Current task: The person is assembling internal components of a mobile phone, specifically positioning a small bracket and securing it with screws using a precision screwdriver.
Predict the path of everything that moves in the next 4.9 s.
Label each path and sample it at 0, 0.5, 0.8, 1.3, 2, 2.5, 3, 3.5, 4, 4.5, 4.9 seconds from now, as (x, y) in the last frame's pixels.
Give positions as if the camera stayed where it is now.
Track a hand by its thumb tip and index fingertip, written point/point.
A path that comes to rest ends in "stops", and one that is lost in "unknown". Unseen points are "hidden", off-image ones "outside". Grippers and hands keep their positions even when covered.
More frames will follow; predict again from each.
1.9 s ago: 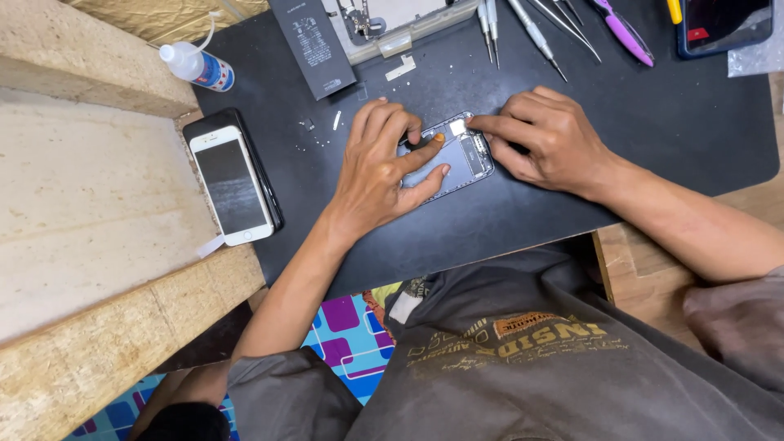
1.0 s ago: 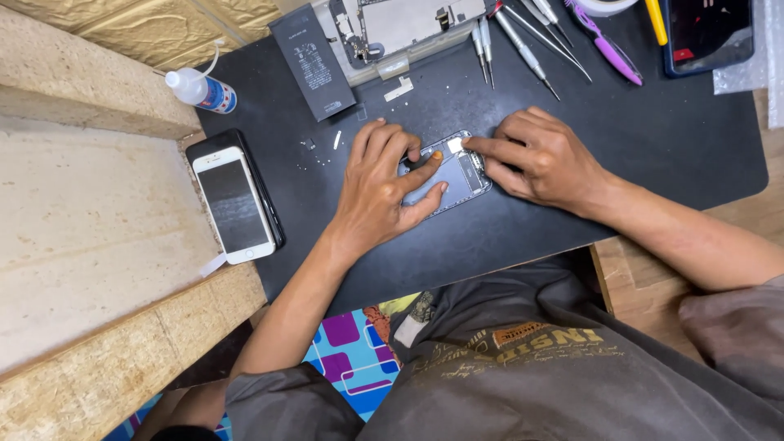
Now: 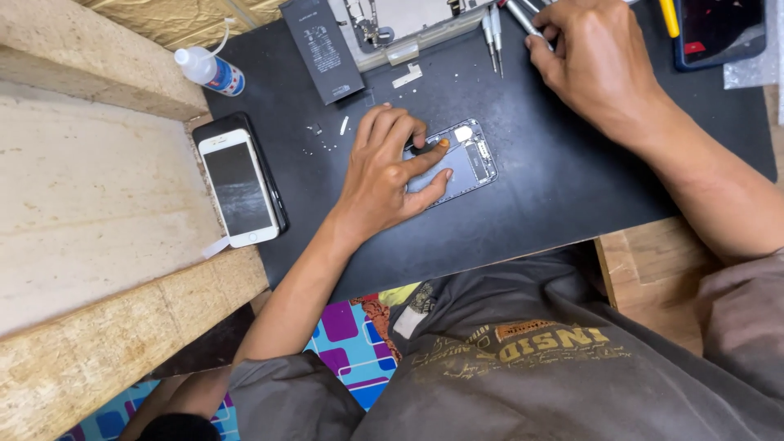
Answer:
silver precision screwdriver with red cap: (529, 27) (526, 30) (516, 20) (521, 11) (517, 26) (511, 26) (512, 26) (513, 27) (509, 97) (505, 101) (500, 104)
right hand: (540, 44)/(542, 27) (525, 38)/outside (518, 20)/outside (513, 26)/outside (519, 28)/outside (514, 25)/outside (519, 26)/outside (518, 27)/outside (504, 109)/(541, 57) (496, 117)/(530, 68) (493, 120)/(526, 74)

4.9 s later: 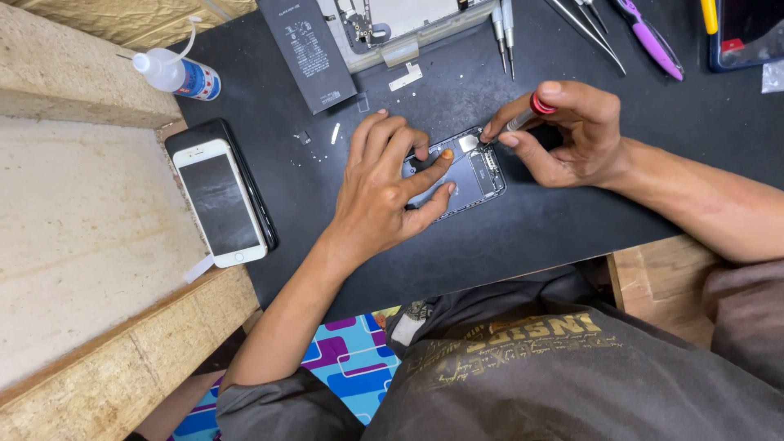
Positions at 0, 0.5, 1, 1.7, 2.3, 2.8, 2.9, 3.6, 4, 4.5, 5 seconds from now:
silver precision screwdriver with red cap: (517, 121) (505, 140) (500, 143) (506, 135) (506, 141) (506, 139) (510, 132) (507, 139) (507, 146) (506, 153) (506, 155)
left hand: (448, 184)/(448, 162) (448, 183)/(449, 163) (446, 181)/(447, 163) (446, 181)/(448, 163) (445, 178)/(446, 162) (443, 175)/(446, 161) (443, 175)/(446, 161) (442, 174)/(445, 159) (445, 171)/(446, 157) (450, 163)/(444, 156) (449, 165)/(444, 157)
right hand: (505, 133)/(553, 93) (493, 150)/(524, 124) (495, 153)/(515, 132) (490, 149)/(521, 119) (490, 152)/(524, 129) (488, 154)/(524, 127) (490, 148)/(526, 116) (487, 152)/(541, 118) (487, 164)/(532, 132) (483, 166)/(529, 150) (484, 167)/(527, 148)

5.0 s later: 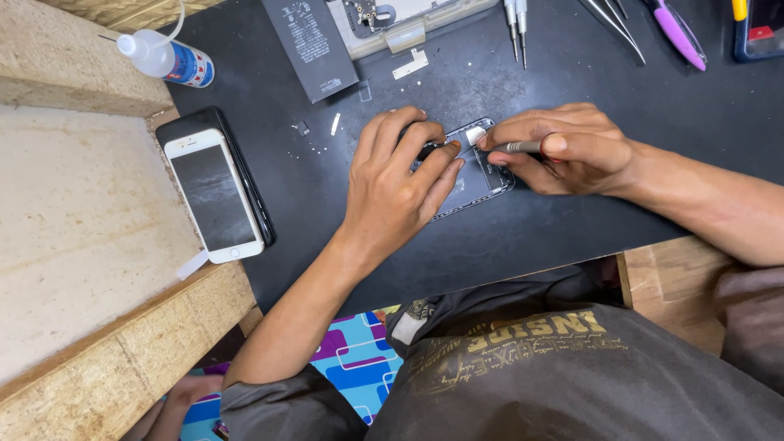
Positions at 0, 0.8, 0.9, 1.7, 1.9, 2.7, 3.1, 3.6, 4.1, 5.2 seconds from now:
silver precision screwdriver with red cap: (519, 147) (521, 148) (520, 147) (588, 24) outside (562, 5) (547, 17) (545, 46) (547, 58) (559, 37)
right hand: (495, 159)/(544, 140) (496, 159)/(551, 141) (497, 158)/(552, 139) (562, 28)/outside (564, 0)/outside (548, 10)/outside (536, 24)/outside (520, 59)/(589, 9) (518, 68)/(587, 32) (527, 53)/outside

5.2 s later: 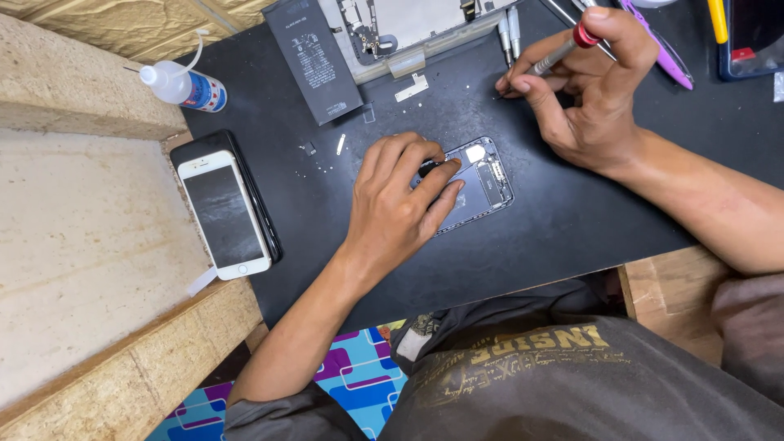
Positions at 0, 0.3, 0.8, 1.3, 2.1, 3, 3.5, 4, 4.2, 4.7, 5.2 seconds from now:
silver precision screwdriver with red cap: (546, 62) (546, 61) (536, 66) (537, 59) (547, 48) (533, 103) (528, 104) stops
right hand: (519, 76)/(590, 22) (518, 72)/(591, 19) (514, 88)/(571, 28) (507, 85)/(578, 17) (520, 70)/outside (504, 122)/(581, 68) (501, 123)/(571, 70) (501, 124)/(569, 72) (501, 124)/(569, 72) (501, 121)/(572, 69) (501, 129)/(565, 78)

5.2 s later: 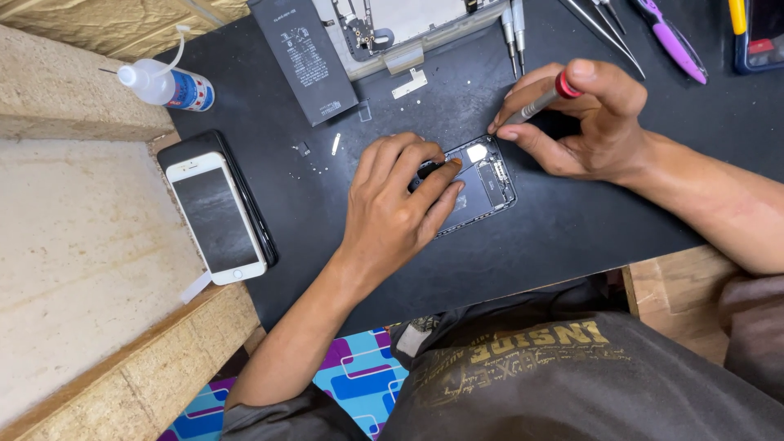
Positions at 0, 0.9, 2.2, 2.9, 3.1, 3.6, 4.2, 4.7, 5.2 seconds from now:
silver precision screwdriver with red cap: (533, 108) (517, 132) (517, 130) (518, 128) (523, 119) (525, 123) (524, 115) stops
left hand: (457, 181)/(456, 165) (456, 181)/(454, 165) (454, 183)/(453, 169) (454, 189)/(440, 175) (460, 194)/(445, 175) (461, 200)/(440, 172) (465, 201)/(443, 168) (461, 202)/(439, 168) (461, 206)/(437, 168)
right hand: (503, 128)/(576, 80) (496, 147)/(538, 120) (494, 144)/(534, 116) (487, 138)/(545, 116) (495, 133)/(556, 94) (497, 140)/(557, 105) (498, 138)/(563, 90) (496, 140)/(555, 88) (498, 133)/(563, 83)

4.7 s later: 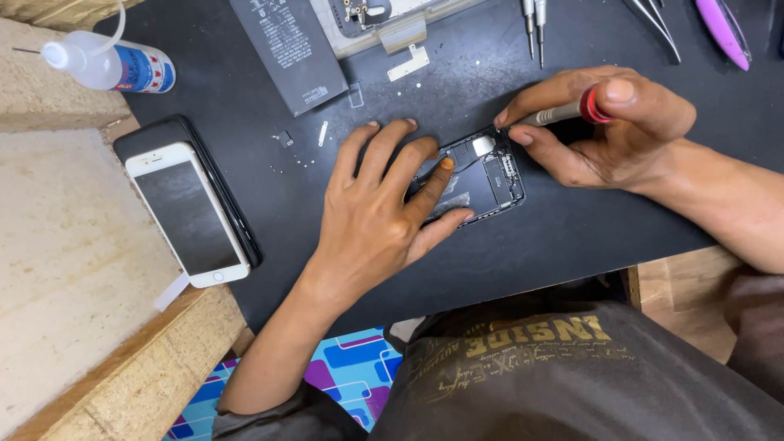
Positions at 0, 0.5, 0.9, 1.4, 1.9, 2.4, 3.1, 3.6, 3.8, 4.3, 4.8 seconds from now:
silver precision screwdriver with red cap: (554, 115) (557, 111) (558, 108) (568, 37) (582, 22) (574, 14) (523, 142) (503, 148) (502, 149) (473, 151) (467, 158)
left hand: (470, 206)/(446, 166) (470, 210)/(445, 166) (473, 215)/(443, 162) (476, 224)/(441, 168) (478, 227)/(443, 171) (479, 229)/(444, 172) (473, 226)/(442, 168) stops
right hand: (515, 136)/(607, 92) (517, 128)/(617, 87) (523, 119)/(632, 83) (539, 36)/outside (565, 14)/outside (560, 13)/outside (493, 144)/(579, 124) (486, 159)/(557, 135) (483, 162)/(533, 126) (462, 161)/(478, 135) (456, 168)/(472, 156)

